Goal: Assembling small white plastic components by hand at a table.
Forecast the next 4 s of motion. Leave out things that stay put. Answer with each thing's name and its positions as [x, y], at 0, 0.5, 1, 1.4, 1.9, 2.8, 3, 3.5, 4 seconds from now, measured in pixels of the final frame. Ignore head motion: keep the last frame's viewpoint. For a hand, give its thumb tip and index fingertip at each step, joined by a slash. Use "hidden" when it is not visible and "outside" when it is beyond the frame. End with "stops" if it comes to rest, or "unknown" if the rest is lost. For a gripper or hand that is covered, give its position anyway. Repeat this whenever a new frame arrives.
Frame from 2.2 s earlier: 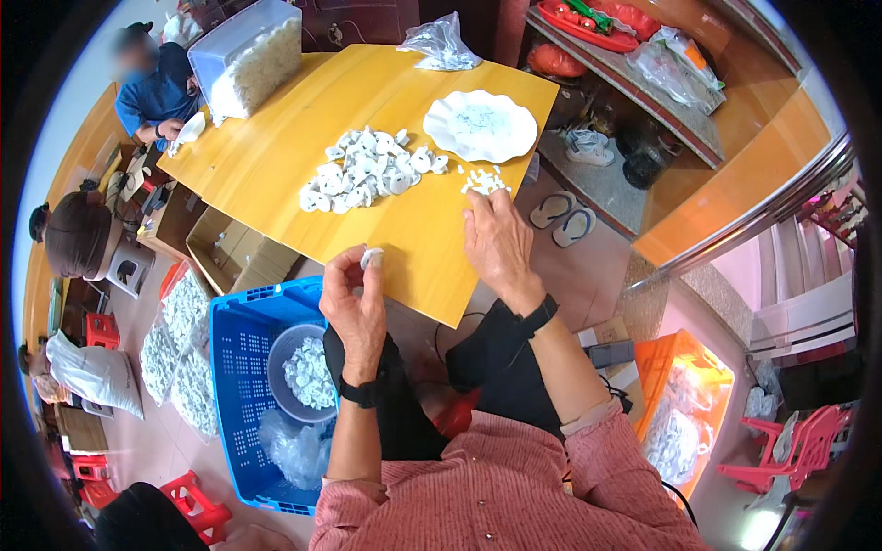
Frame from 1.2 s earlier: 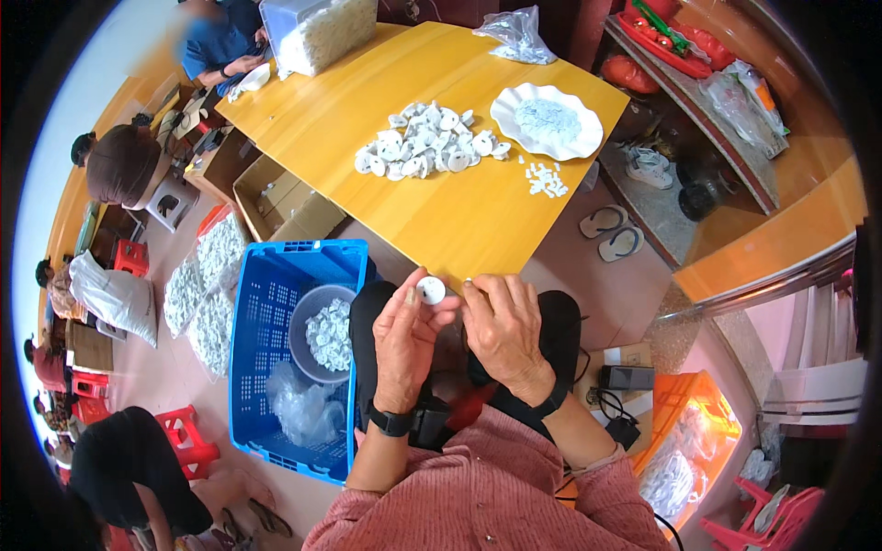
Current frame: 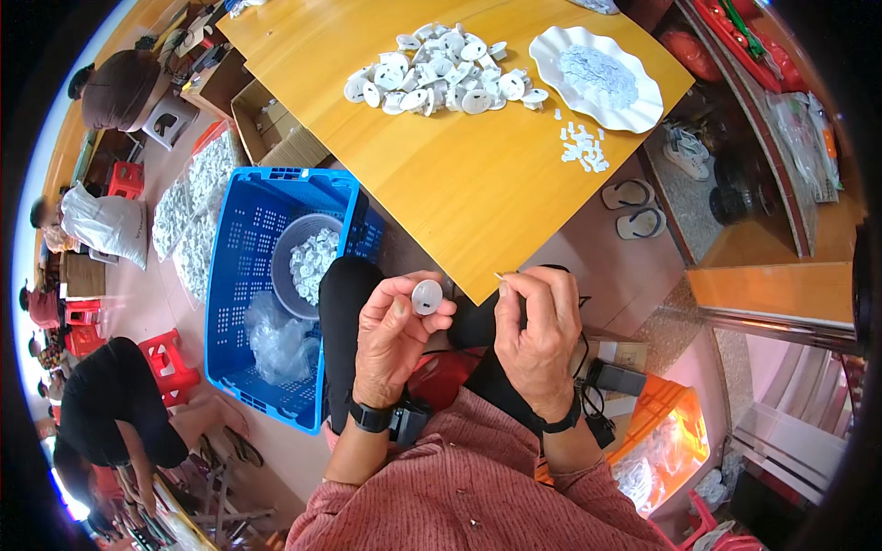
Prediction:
round white plastic component: [427, 296] [423, 307] [404, 321] [405, 330] [417, 342] [407, 340] [391, 322] hidden hidden
small white plastic pin: [499, 275] [483, 283] [414, 323] hidden hidden hidden hidden hidden hidden
left hand: [399, 303]/[414, 281] [407, 317]/[416, 285] [394, 341]/[398, 301] [394, 344]/[401, 308] [417, 356]/[417, 318] [413, 351]/[412, 318] [391, 333]/[393, 303] [269, 273]/[279, 264] [293, 271]/[301, 251]
right hand: [510, 286]/[516, 280] [495, 297]/[497, 291] [421, 330]/[431, 326] [424, 338]/[427, 332] [432, 348]/[436, 346] [425, 339]/[427, 336] [432, 333]/[437, 329] [567, 196]/[570, 181] [584, 191]/[579, 172]

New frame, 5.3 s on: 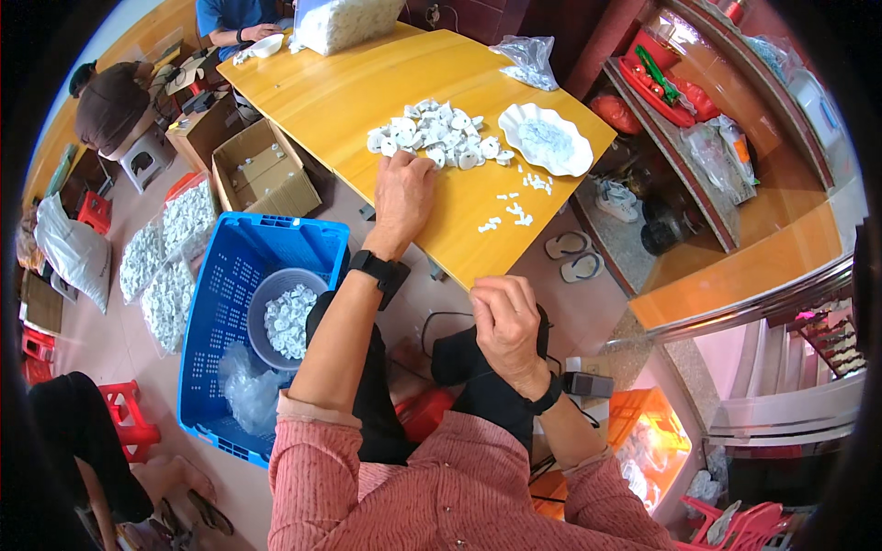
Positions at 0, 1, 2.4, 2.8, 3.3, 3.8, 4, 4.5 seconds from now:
round white plastic component: hidden [437, 299] [443, 316] [444, 317] [441, 313] [437, 313] [437, 314] [432, 319]
left hand: [431, 172]/[431, 164] [436, 312]/[430, 278] [451, 332]/[446, 299] [451, 334]/[448, 301] [446, 331]/[442, 298] [441, 331]/[437, 299] stops
right hand: [478, 299]/[480, 292] [465, 309]/[457, 297] [463, 316]/[458, 295] [461, 318]/[459, 295] [456, 315]/[459, 293] [452, 313]/[456, 294] [451, 312]/[457, 295] [443, 317]/[451, 304]

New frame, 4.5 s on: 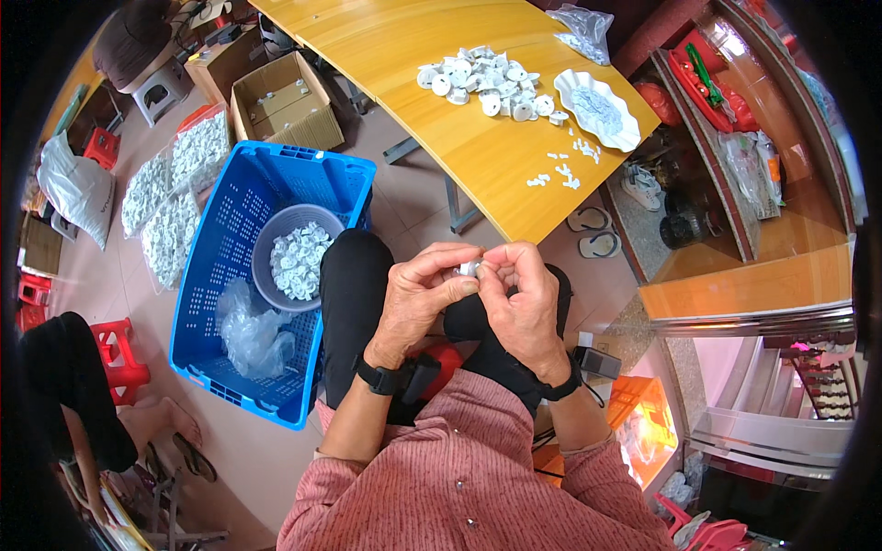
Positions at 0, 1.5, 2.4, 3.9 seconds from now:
round white plastic component: [470, 269] [443, 257] hidden hidden
left hand: [477, 288]/[476, 253] [441, 266]/[440, 233] [434, 141]/[430, 133] [479, 193]/[478, 175]
right hand: [482, 268]/[494, 255] [491, 234]/[501, 231] [508, 216]/[518, 214] [504, 241]/[508, 230]

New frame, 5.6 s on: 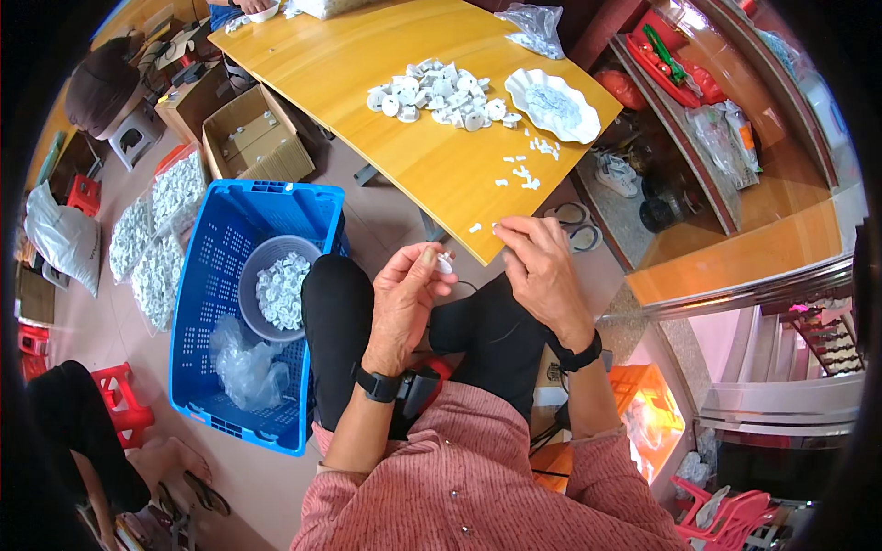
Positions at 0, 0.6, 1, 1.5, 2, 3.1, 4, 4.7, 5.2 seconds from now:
round white plastic component: [444, 263] [445, 271] [449, 266] [456, 264] [448, 261] [453, 267] [458, 275] stops
small white plastic pin: [495, 226] [496, 253] [471, 262] [468, 265] [465, 269] [463, 268] hidden hidden [473, 266]
left hand: [427, 253]/[440, 248] [427, 258]/[439, 254] [433, 265]/[442, 250] [444, 273]/[448, 244] [439, 275]/[439, 239] [454, 286]/[446, 248] [461, 295]/[455, 259] stops
right hand: [515, 251]/[503, 234] [501, 255]/[504, 250] [479, 263]/[472, 252] [477, 270]/[477, 257] [475, 274]/[479, 259] [474, 272]/[477, 260] [472, 275]/[473, 262] [473, 275]/[475, 263] [480, 273]/[484, 260]

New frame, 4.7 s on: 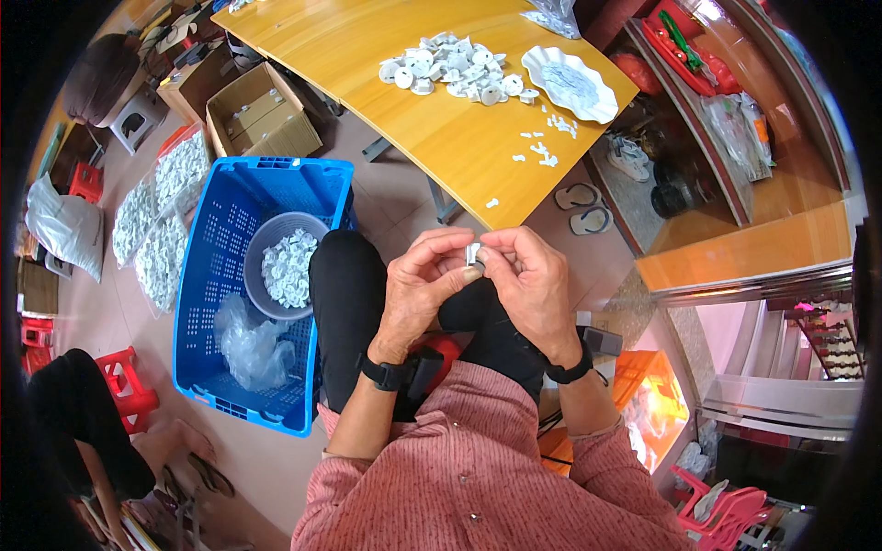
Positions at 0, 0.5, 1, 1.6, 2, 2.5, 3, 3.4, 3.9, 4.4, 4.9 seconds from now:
round white plastic component: [473, 255] [471, 256] [454, 246] [454, 246] [460, 248] [473, 256] [470, 262] [466, 259] stops
small white plastic pin: hidden [488, 243] [484, 250] [479, 253] [475, 256] [477, 249] [478, 245] [479, 246] [458, 268] hidden hidden
left hand: [475, 274]/[471, 237] [470, 277]/[465, 237] [446, 260]/[450, 224] [439, 257]/[448, 220] [448, 256]/[452, 224] [463, 264]/[472, 238] [459, 268]/[473, 247] [446, 259]/[464, 245] [444, 254]/[460, 241] stops
right hand: [488, 252]/[490, 240] [496, 250]/[500, 237] [492, 257]/[498, 243] [490, 257]/[490, 245] [484, 260]/[485, 249] [488, 255]/[489, 245] [491, 253]/[491, 241] [491, 254]/[490, 246] [466, 271]/[464, 264] [472, 268]/[473, 259] [484, 265]/[488, 248]

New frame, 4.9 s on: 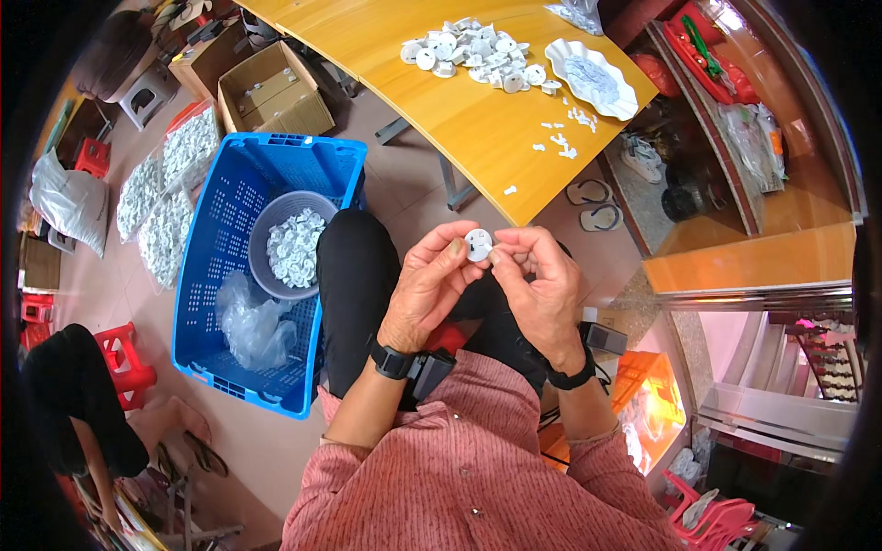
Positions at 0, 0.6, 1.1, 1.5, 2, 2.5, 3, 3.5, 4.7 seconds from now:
round white plastic component: [478, 245] [479, 254] [478, 256] [475, 259] [468, 254] [467, 258] [461, 247] [452, 245] hidden
left hand: [456, 242]/[472, 227] [459, 244]/[475, 237] [459, 239]/[476, 237] [465, 243]/[476, 241] [456, 237]/[471, 235] [456, 237]/[472, 237] [439, 231]/[464, 234] [426, 227]/[456, 232] [279, 238]/[287, 234]
right hand: [499, 252]/[504, 235] [494, 259]/[494, 241] [494, 261]/[490, 243] [489, 263]/[487, 243] [481, 257]/[488, 244] [477, 254]/[486, 251] [473, 260]/[482, 256] [470, 256]/[475, 254] [465, 266]/[472, 264]

